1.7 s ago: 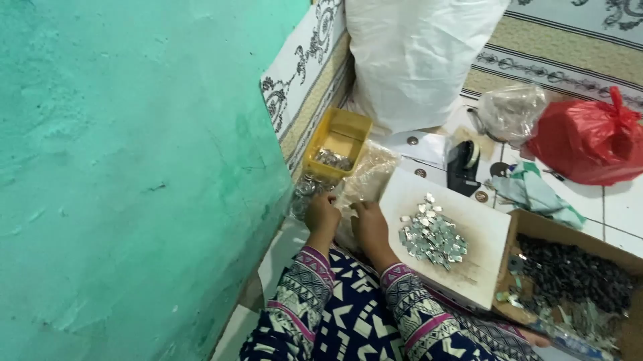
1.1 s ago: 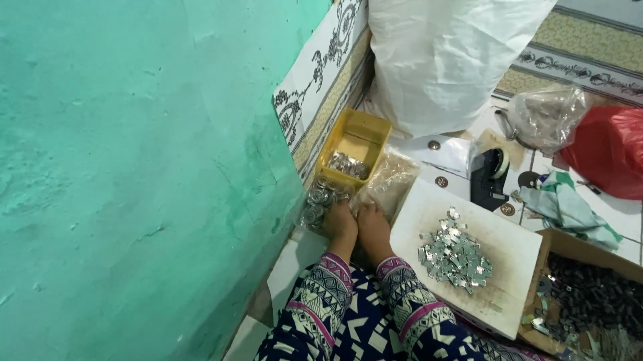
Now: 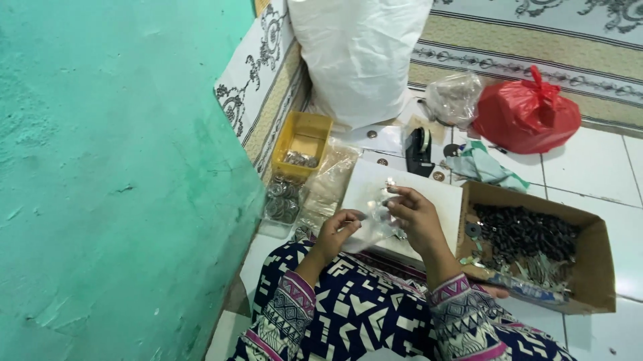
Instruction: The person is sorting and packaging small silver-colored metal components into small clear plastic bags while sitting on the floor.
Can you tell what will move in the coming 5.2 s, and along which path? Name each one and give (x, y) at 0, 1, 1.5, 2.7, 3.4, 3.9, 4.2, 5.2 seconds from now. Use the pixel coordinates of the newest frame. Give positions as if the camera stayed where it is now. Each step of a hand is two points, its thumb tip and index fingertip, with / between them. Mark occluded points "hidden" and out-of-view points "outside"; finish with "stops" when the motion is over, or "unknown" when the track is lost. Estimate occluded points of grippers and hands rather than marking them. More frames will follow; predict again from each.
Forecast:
small clear plastic bag: (370, 223) (402, 262) (422, 291) (413, 232) (376, 203) (386, 210) (384, 202) (390, 209)
pile of small silver metal pieces: (397, 213) (397, 213) (397, 213) (397, 213) (397, 213) (398, 211) (400, 205) (413, 213)
left hand: (361, 223)/(361, 224) (365, 230)/(365, 231) (425, 297)/(413, 290) (400, 242)/(392, 224) (357, 211)/(367, 207) (380, 218)/(381, 206) stops
right hand: (386, 206)/(388, 189) (444, 281)/(441, 248) (419, 276)/(423, 259) (411, 260)/(427, 206) (381, 211)/(381, 179) (395, 230)/(399, 202) (407, 218)/(405, 205) (422, 200)/(424, 191)

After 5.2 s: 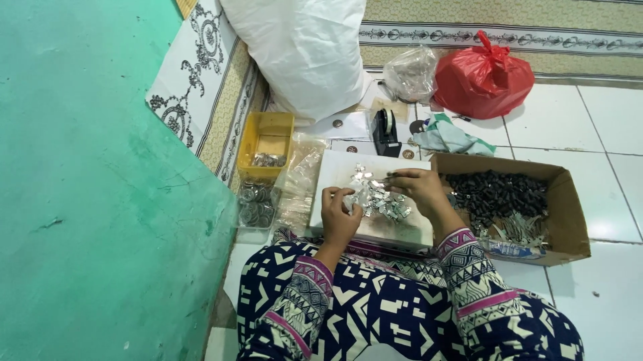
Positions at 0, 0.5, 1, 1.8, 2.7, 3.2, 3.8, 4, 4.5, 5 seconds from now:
left hand: (352, 208)/(352, 195) (356, 205)/(357, 189) (353, 205)/(352, 189) (362, 211)/(362, 197) (353, 200)/(355, 185) (357, 203)/(357, 191) (360, 199)/(356, 183) (360, 200)/(356, 182) (357, 198)/(355, 181) (346, 202)/(350, 187)
right hand: (391, 181)/(393, 173) (367, 190)/(357, 189) (363, 188)/(359, 177) (386, 209)/(383, 196) (387, 200)/(388, 193) (391, 175)/(396, 168) (365, 190)/(365, 182) (364, 193)/(362, 181) (378, 180)/(371, 167) (381, 192)/(380, 178)

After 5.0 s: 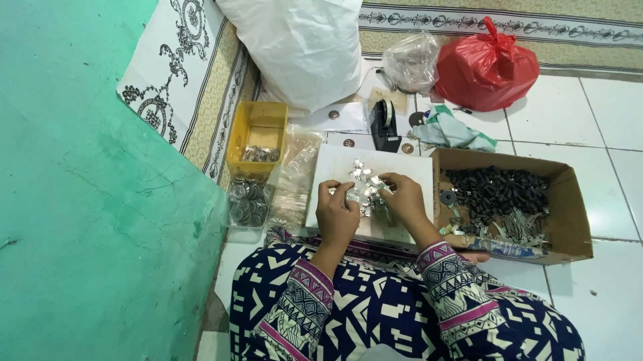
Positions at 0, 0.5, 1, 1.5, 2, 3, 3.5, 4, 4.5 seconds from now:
small clear plastic bag: (359, 193) (359, 190) (356, 192) (361, 189) (354, 187) (350, 183) (321, 179) (329, 188) (354, 189)
left hand: (345, 203)/(350, 188) (346, 197)/(353, 190) (344, 194)/(347, 190) (353, 192)/(354, 187) (356, 190)/(353, 181) (350, 191)/(340, 172) (317, 186)/(306, 173) (330, 189)/(320, 178) (347, 191)/(347, 185)
right hand: (381, 191)/(380, 177) (368, 205)/(367, 190) (378, 197)/(375, 190) (385, 187)/(384, 178) (369, 183)/(366, 171) (362, 181)/(352, 164) (361, 203)/(353, 189) (350, 207)/(347, 189) (369, 205)/(370, 185)

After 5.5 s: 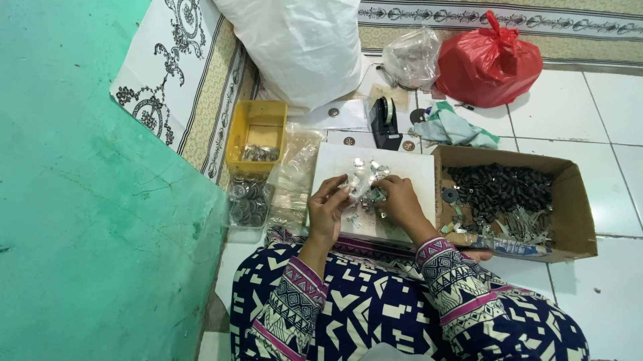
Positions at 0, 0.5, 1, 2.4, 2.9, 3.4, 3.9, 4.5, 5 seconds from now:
right hand: (378, 205)/(373, 185) (377, 203)/(379, 187) (384, 196)/(381, 186) (362, 180)/(354, 169) (376, 172)/(370, 156) (391, 229)/(396, 190) (371, 214)/(376, 184) (376, 208)/(373, 196) (390, 178)/(391, 167)

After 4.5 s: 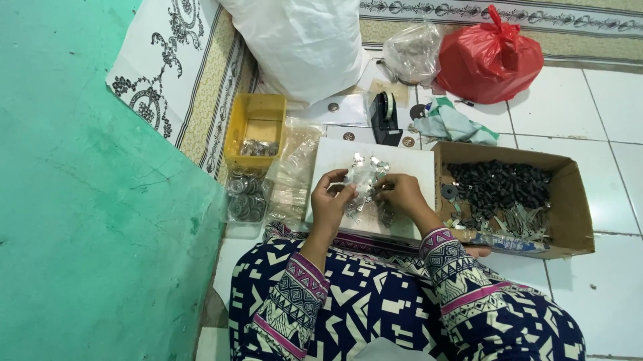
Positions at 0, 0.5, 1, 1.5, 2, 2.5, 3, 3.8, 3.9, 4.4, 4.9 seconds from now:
small clear plastic bag: (360, 183) (360, 178) (349, 185) (350, 180) (354, 179) (355, 179) (335, 176) (365, 182) (362, 182) (358, 180) (355, 173)
pile of small silver metal pieces: (376, 193) (371, 198) (371, 198) (371, 198) (371, 198) (371, 198) (361, 184) (370, 192) (369, 193) (376, 196) (376, 196)
left hand: (355, 188)/(346, 173) (352, 182)/(341, 166) (350, 179)/(335, 162) (351, 180)/(337, 162) (354, 182)/(342, 165) (353, 181)/(344, 166) (326, 173)/(316, 162) (359, 182)/(361, 179) (354, 182)/(358, 174) (349, 181)/(350, 165) (356, 181)/(350, 160)
right hand: (375, 203)/(372, 191) (390, 172)/(391, 162) (357, 175)/(355, 164) (364, 177)/(354, 153) (364, 175)/(366, 153) (365, 164)/(364, 142) (341, 196)/(351, 167) (369, 189)/(370, 187) (373, 188)/(371, 185) (382, 180)/(379, 171) (363, 158)/(363, 144)

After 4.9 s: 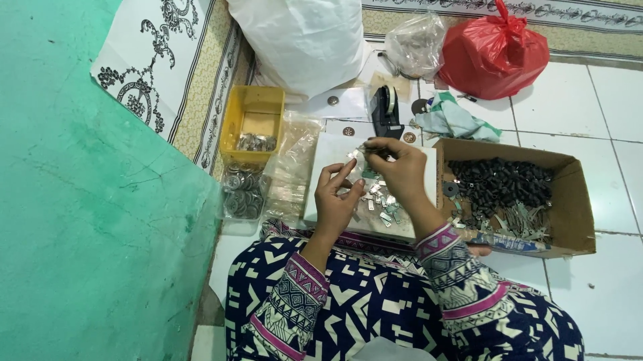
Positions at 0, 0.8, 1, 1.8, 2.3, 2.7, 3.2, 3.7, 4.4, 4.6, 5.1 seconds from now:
small clear plastic bag: (358, 173) (354, 176) (354, 175) (355, 176) (358, 178) (361, 173) (348, 183) (328, 194) (352, 201) (348, 205) (340, 203)
left hand: (359, 182)/(352, 159) (356, 181)/(348, 156) (356, 183)/(349, 156) (354, 182)/(352, 158) (347, 181)/(350, 162) (346, 179)/(348, 157) (341, 176)/(337, 157) (322, 177)/(315, 158) (341, 193)/(337, 179) (338, 200)/(333, 187) (325, 190)/(318, 178)
right hand: (366, 158)/(367, 144) (360, 171)/(357, 156) (366, 172)/(357, 155) (356, 173)/(369, 139) (371, 168)/(376, 140) (374, 158)/(381, 140) (378, 199)/(381, 191) (357, 254)/(349, 251) (366, 259)/(362, 260) (364, 254)/(362, 255) (363, 257)/(364, 247)

